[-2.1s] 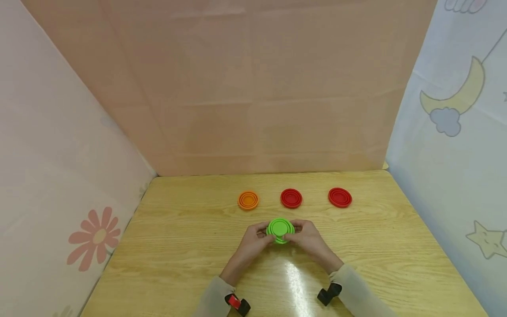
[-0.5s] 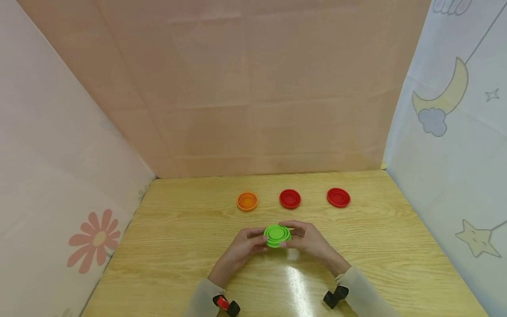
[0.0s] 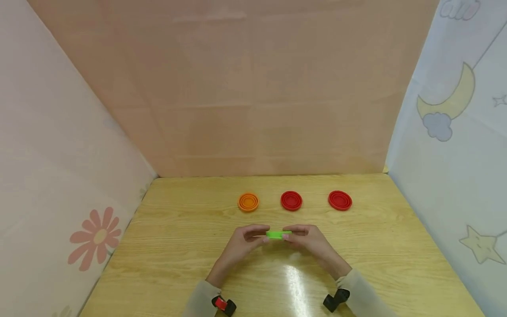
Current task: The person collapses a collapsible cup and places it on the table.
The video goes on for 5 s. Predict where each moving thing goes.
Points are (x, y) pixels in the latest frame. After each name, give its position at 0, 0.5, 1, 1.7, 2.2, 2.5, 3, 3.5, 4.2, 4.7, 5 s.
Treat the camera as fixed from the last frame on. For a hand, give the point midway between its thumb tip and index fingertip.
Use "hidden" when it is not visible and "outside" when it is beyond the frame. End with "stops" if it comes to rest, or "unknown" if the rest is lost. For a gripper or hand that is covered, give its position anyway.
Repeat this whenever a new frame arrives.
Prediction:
green collapsible cup: (278, 234) (278, 238) (278, 240) (277, 240) (277, 241) (269, 238) (250, 228) (228, 217) (210, 207) (207, 205) (206, 203)
left hand: (273, 236) (273, 237) (273, 238) (272, 241) (271, 241) (263, 237) (243, 227) (220, 217) (205, 208) (201, 204) (199, 202)
right hand: (287, 235) (287, 237) (291, 237) (291, 242) (290, 243) (283, 239) (261, 229) (238, 217) (219, 208) (216, 204) (217, 203)

